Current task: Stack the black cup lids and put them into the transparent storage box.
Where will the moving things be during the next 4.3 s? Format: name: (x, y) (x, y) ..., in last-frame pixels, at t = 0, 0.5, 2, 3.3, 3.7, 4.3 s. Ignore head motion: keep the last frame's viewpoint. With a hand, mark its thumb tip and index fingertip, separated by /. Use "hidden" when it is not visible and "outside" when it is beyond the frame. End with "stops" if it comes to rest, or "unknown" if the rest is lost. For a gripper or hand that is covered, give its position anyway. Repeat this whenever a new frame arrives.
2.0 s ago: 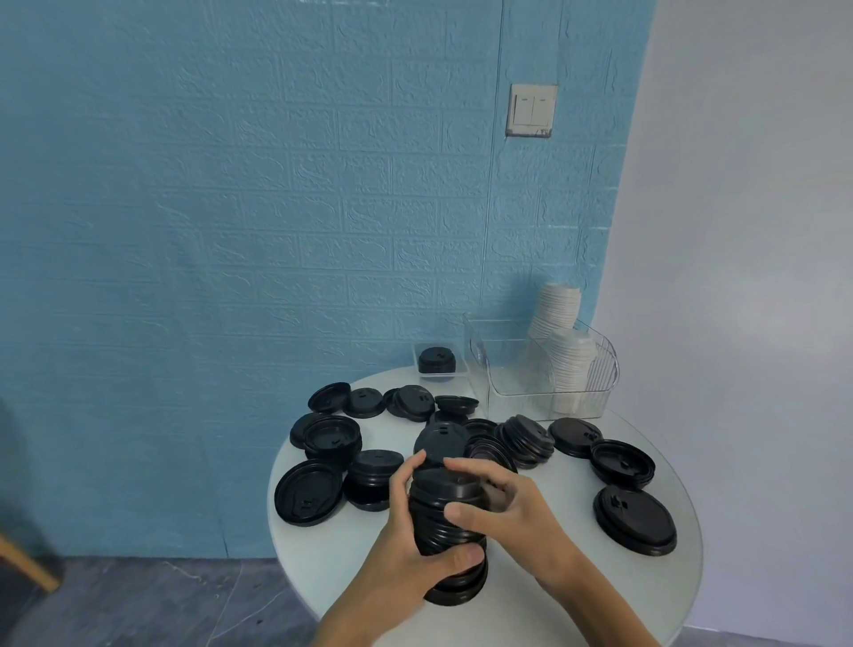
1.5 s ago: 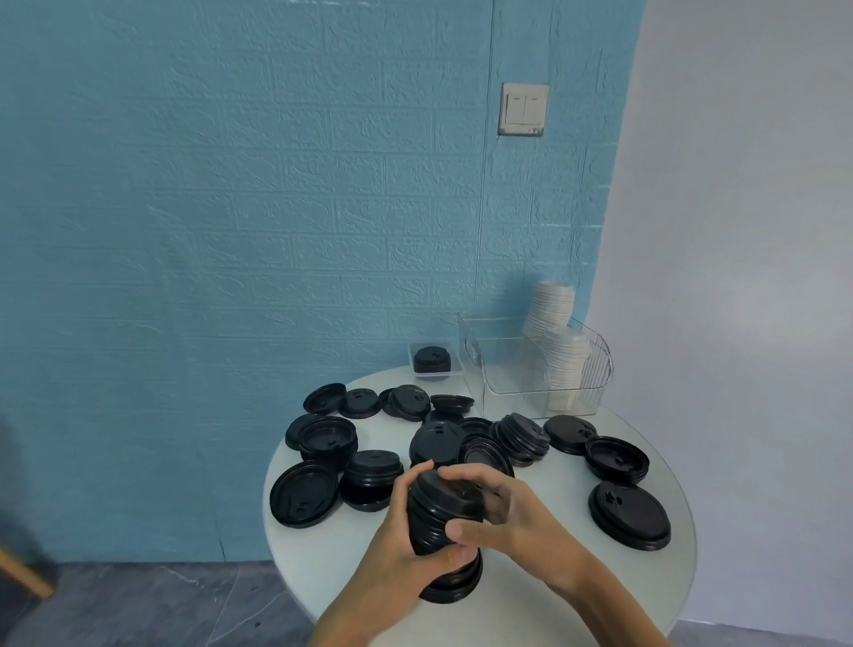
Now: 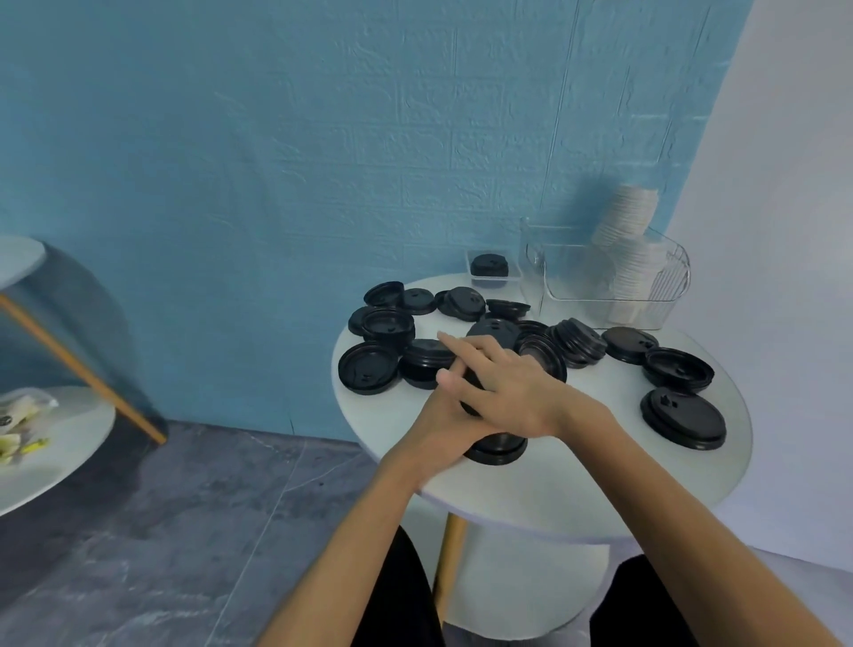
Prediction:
black cup lid: (540, 358) (531, 352) (489, 382) (495, 381) stops
black cup lid: (684, 418) (684, 418) (684, 418) (672, 407) (664, 406) (529, 324)
right hand: (441, 374)/(435, 335) (522, 386)/(504, 316) (467, 385)/(454, 351) (647, 388)/(658, 368) (632, 405)/(645, 375) (497, 329)/(493, 306)

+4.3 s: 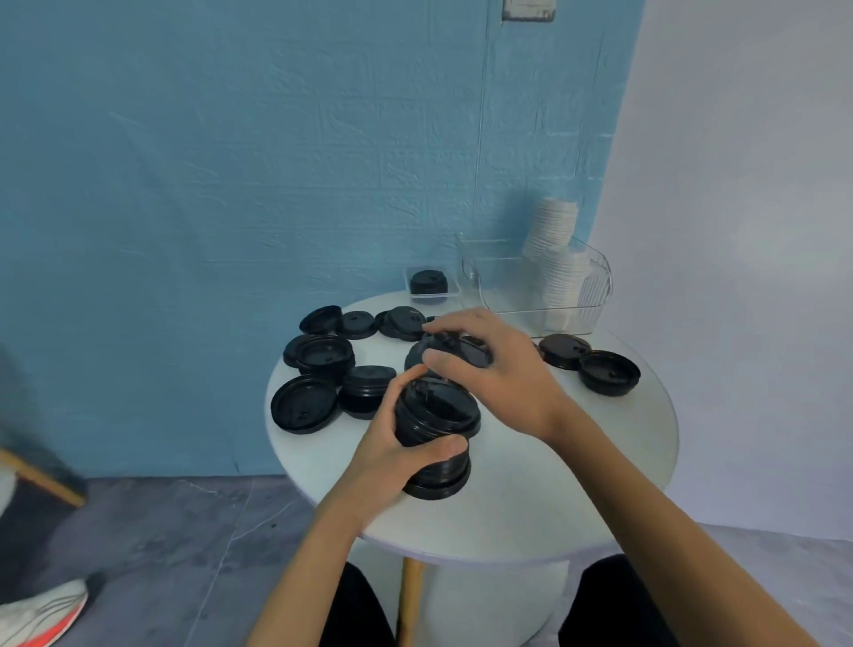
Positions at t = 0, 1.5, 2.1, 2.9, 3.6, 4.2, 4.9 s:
black cup lid: (456, 352) (427, 398) (425, 401) hidden hidden hidden hidden
short stack of black cup lids: (514, 353) (514, 353) (502, 356) (427, 386) (420, 393) (431, 392) hidden
black cup lid: hidden hidden hidden (500, 363) (500, 363) (502, 365) (435, 356)
left hand: (468, 446)/(436, 372) (465, 450)/(427, 372) (464, 450)/(428, 370) (461, 440)/(429, 371) (458, 447)/(406, 357) (463, 442)/(427, 369) (463, 440)/(423, 365)
right hand: (428, 357)/(423, 332) (493, 304)/(504, 297) (477, 348)/(489, 336) (396, 413)/(389, 375) (400, 403)/(379, 352) (470, 354)/(490, 333) (409, 373)/(404, 336)

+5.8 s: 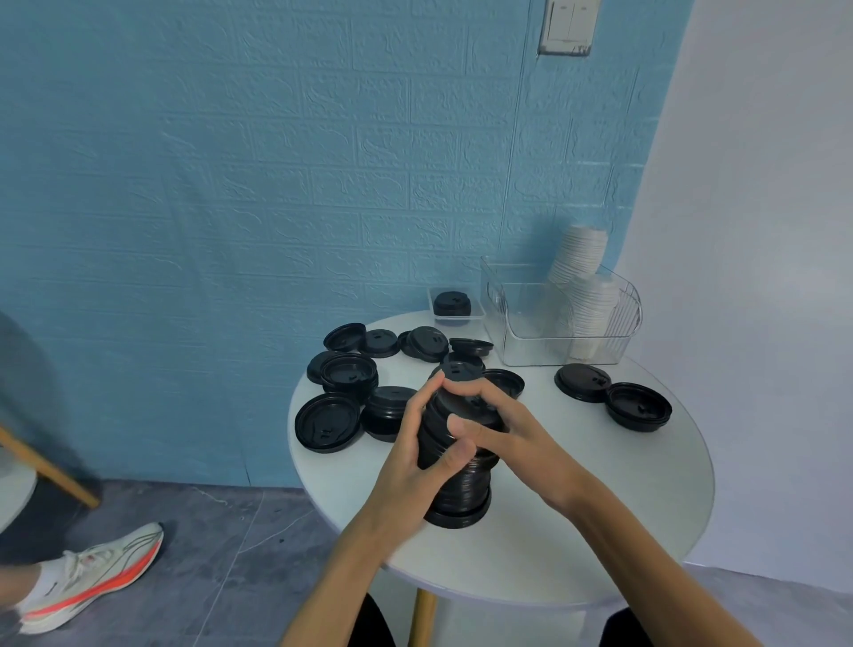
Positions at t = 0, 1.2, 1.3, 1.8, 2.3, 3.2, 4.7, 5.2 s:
tall stack of black cup lids: (458, 456) (464, 447) (465, 443) (494, 362) (538, 219) (529, 223) (520, 298) (517, 294)
black cup lid: (465, 406) (463, 406) (462, 404) (494, 340) (536, 208) (529, 213) hidden hidden
left hand: (476, 440)/(448, 374) (447, 407)/(428, 375) (447, 404)/(431, 375) (477, 344)/(464, 317) (524, 203)/(519, 195) (519, 211)/(521, 206) (507, 259)/(509, 252) (524, 237)/(517, 223)
right hand: (452, 418)/(440, 388) (470, 409)/(469, 385) (468, 403)/(468, 381) (494, 344)/(496, 325) (534, 207)/(541, 205) (530, 208)/(538, 210) (521, 255)/(514, 267) (514, 264)/(514, 262)

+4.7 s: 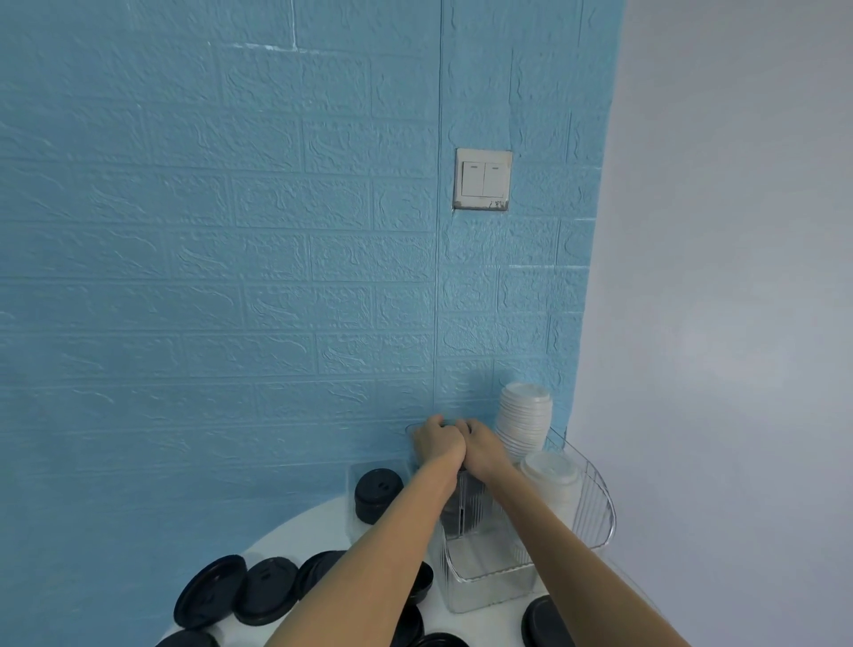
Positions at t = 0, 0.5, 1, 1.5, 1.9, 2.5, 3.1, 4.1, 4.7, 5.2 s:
left hand: (443, 432)/(445, 418) (459, 411)/(449, 387) (458, 428)/(444, 396) (429, 448)/(441, 428) (429, 452)/(435, 429) (439, 436)/(419, 399) (380, 614)/(364, 537) outside outside outside
right hand: (459, 425)/(452, 440) (451, 439)/(451, 437) (451, 444)/(452, 437) (455, 444)/(463, 440) (459, 452)/(459, 430) (443, 438)/(458, 408) (423, 612)/(454, 520) outside outside outside

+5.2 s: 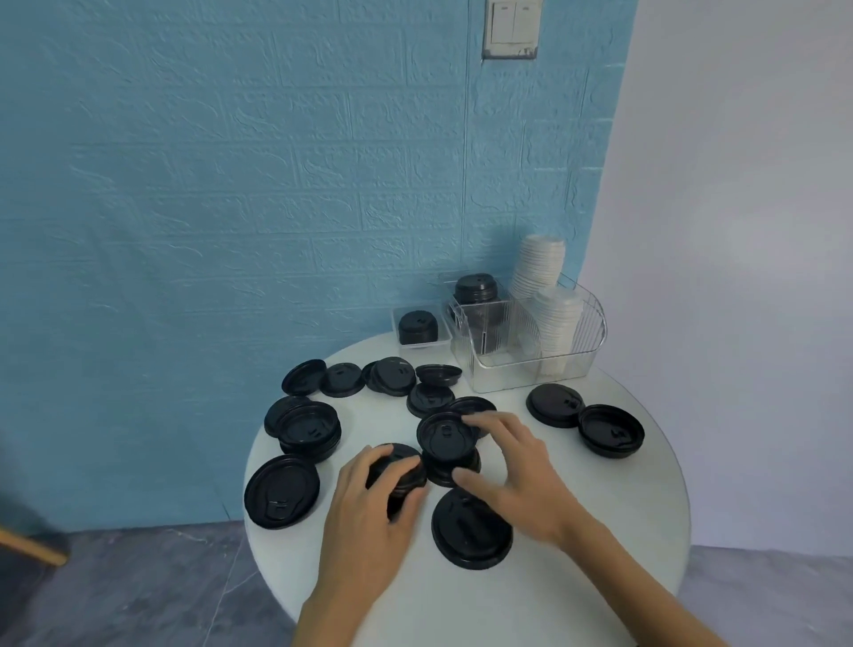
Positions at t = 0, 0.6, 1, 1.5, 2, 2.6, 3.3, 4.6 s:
black cup lid: (446, 436) (470, 412) (496, 460) (488, 511) (485, 521) (481, 522) (474, 515) hidden
short stack of black cup lids: (396, 474) (408, 505) (479, 567) (500, 597) (495, 588) (477, 586) (457, 599) (459, 590)
black cup lid: (454, 468) (454, 468) (454, 468) (454, 468) (454, 468) (454, 468) (476, 446) (473, 517)
left hand: (421, 491)/(418, 460) (428, 503)/(424, 455) (497, 546)/(469, 453) (515, 582)/(466, 452) (519, 586)/(485, 464) (506, 579)/(489, 500) (505, 564)/(468, 502) (505, 553)/(461, 462)
right hand: (456, 469)/(461, 417) (449, 427)/(458, 376) (500, 488)/(513, 448) (485, 551)/(496, 484) (484, 568)/(482, 486) (479, 451)/(475, 439) (465, 445)/(465, 409) (475, 433)/(478, 426)

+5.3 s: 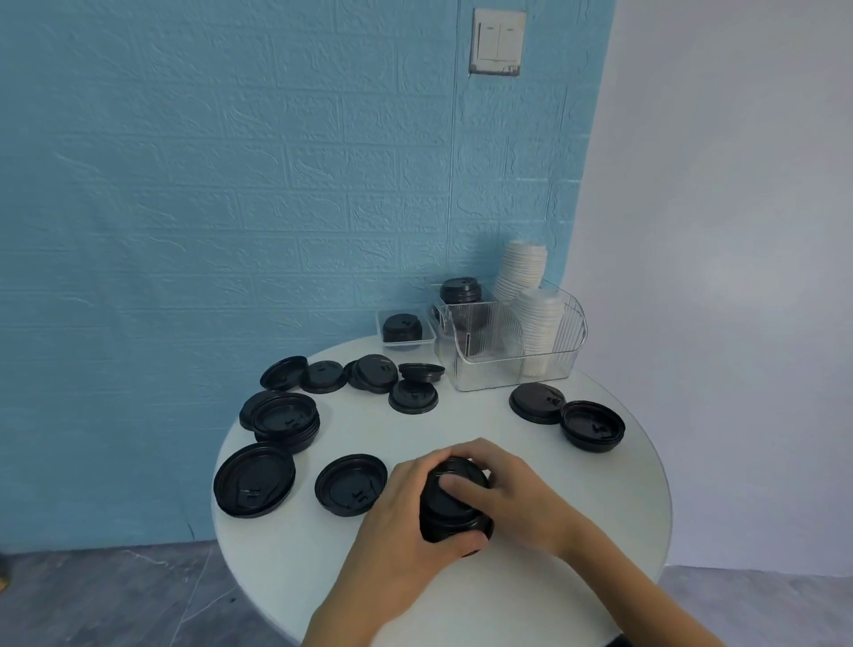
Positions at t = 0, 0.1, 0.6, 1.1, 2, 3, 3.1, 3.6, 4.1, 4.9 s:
black cup lid: (592, 426) (592, 426) (586, 424) (582, 423) (463, 452) (460, 477) (460, 476) (460, 475) hidden hidden
black cup lid: (537, 403) (537, 403) (537, 403) (537, 403) (537, 403) (537, 403) (539, 401) (536, 401) (465, 480) (464, 481)
left hand: (486, 542)/(460, 451) (489, 544)/(461, 450) (486, 536)/(459, 452) (484, 532)/(456, 448) (484, 533)/(453, 456) (481, 525)/(471, 468) (483, 526)/(472, 468) (483, 525)/(471, 465) (486, 511)/(433, 439) (483, 516)/(465, 457)
right hand: (444, 476)/(436, 459) (448, 475)/(439, 459) (531, 399)/(535, 390) (556, 427)/(569, 400) (447, 460)/(472, 426) (477, 437)/(479, 410) (511, 401)/(525, 385) (513, 417)/(546, 381) (452, 517)/(454, 444) (416, 438)/(419, 391)

